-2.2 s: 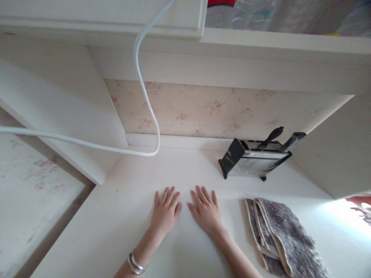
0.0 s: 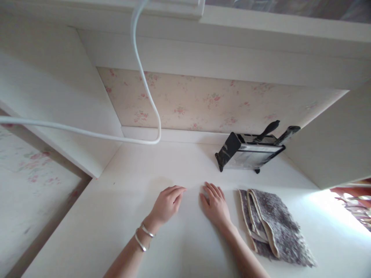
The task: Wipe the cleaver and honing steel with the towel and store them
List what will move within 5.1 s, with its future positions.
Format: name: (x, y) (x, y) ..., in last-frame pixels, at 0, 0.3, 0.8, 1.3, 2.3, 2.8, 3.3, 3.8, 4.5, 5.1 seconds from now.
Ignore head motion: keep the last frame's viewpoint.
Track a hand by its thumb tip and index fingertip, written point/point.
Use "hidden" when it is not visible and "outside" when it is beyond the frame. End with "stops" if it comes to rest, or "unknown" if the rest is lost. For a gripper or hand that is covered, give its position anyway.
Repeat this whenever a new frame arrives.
black and steel knife holder: (248, 153) (248, 153) (248, 153) (251, 154) (205, 146) (192, 147) stops
black-handled honing steel: (265, 134) (265, 134) (265, 134) (265, 134) (265, 134) (265, 134) (194, 124) (195, 110) (177, 113) (141, 193)
steel cleaver: (285, 137) (285, 137) (285, 137) (285, 137) (285, 137) (285, 137) (285, 137) (285, 137) (285, 137) (212, 117)
left hand: (182, 195)/(189, 192) (174, 200)/(184, 194) (209, 174)/(213, 173) (237, 152)/(233, 145) (191, 150)/(193, 133) (179, 151)/(181, 138) (201, 127)/(197, 118) (202, 106)/(201, 100) (186, 110)/(179, 95) (138, 213)/(133, 222)
right hand: (204, 195)/(203, 188) (204, 195)/(203, 187) (254, 168)/(251, 167) (282, 145)/(276, 148) (225, 149)/(224, 138) (210, 150)/(208, 138) (212, 138)/(217, 126) (211, 142)/(212, 131) (209, 133)/(211, 131) (221, 111)/(222, 102)

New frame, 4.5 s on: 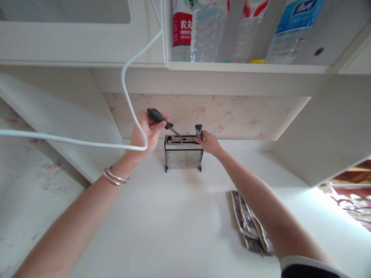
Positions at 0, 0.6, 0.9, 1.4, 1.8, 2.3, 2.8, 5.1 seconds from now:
black and steel knife holder: (184, 154) (184, 154) (184, 154) (184, 154) (184, 154) (184, 154) (184, 154) (146, 147)
black-handled honing steel: (166, 124) (136, 193) (128, 204) (123, 219) (113, 224) (109, 221) (108, 219) (108, 217)
steel cleaver: (199, 133) (194, 126) (192, 123) (175, 146) (133, 205) (133, 208) (133, 204) (133, 204)
left hand: (166, 121)/(162, 112) (134, 206)/(129, 205) (126, 218)/(124, 213) (117, 236)/(123, 229) (109, 246)/(116, 235) (105, 250)/(112, 230) (102, 249)/(109, 225) (126, 144)/(127, 142)
right hand: (197, 139)/(198, 137) (197, 120)/(198, 114) (197, 114)/(198, 108) (180, 150)/(176, 140) (136, 224)/(131, 224) (129, 231)/(126, 232) (130, 224)/(134, 226) (160, 157)/(165, 145)

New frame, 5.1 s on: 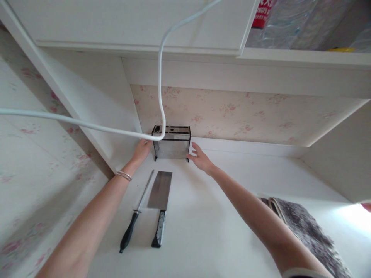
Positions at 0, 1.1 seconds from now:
folded gray-brown towel: (304, 232) (197, 209)
left hand: (152, 140)/(153, 137) (163, 228)/(166, 218)
right hand: (187, 155)/(191, 143) (177, 225)/(181, 204)

